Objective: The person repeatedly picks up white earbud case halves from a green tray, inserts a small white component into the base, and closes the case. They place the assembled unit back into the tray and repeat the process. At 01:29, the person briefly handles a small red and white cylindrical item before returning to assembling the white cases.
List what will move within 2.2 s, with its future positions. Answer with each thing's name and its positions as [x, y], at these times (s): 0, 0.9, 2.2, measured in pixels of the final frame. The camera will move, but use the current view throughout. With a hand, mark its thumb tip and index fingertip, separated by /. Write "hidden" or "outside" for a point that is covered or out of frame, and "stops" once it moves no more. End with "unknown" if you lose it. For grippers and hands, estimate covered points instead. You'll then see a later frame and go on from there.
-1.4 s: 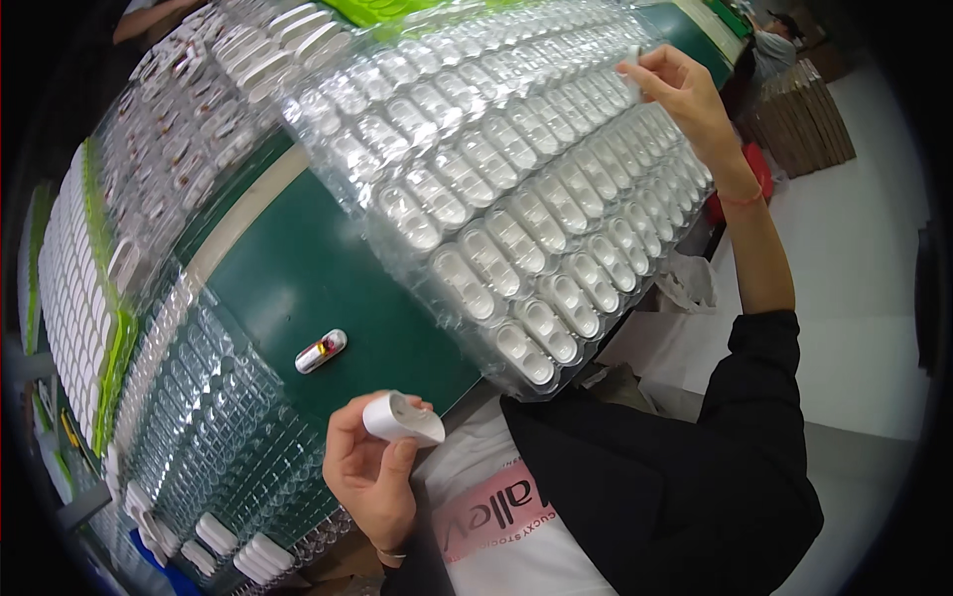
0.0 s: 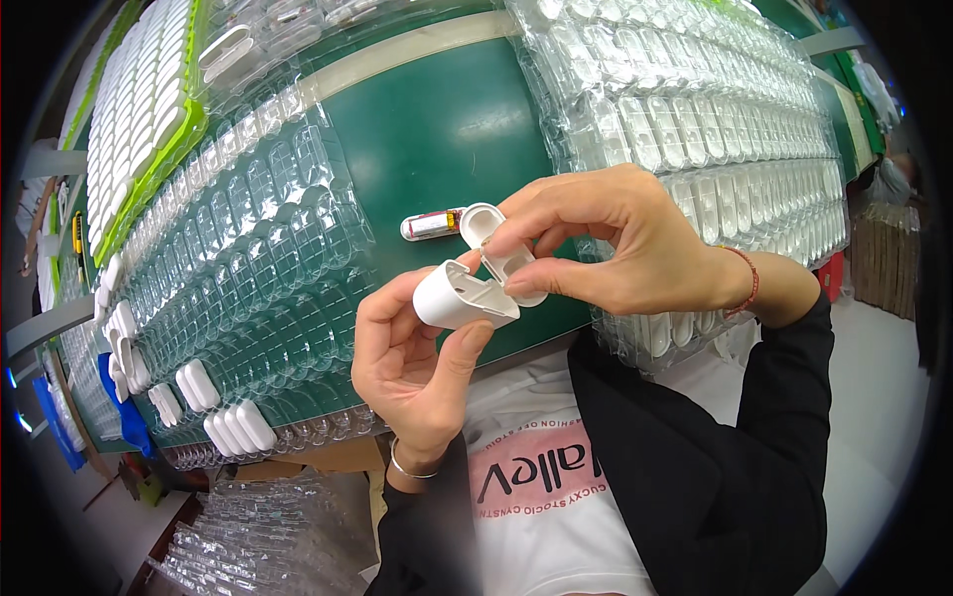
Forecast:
white earbud case base: [463, 298] [478, 296] [447, 359]
white earbud case lid: [500, 253] [503, 249] [445, 322]
left hand: [483, 323]/[417, 268] [481, 325]/[445, 263] [484, 356]/[391, 338]
right hand: [525, 285]/[497, 253] [523, 264]/[516, 255] [483, 332]/[507, 321]

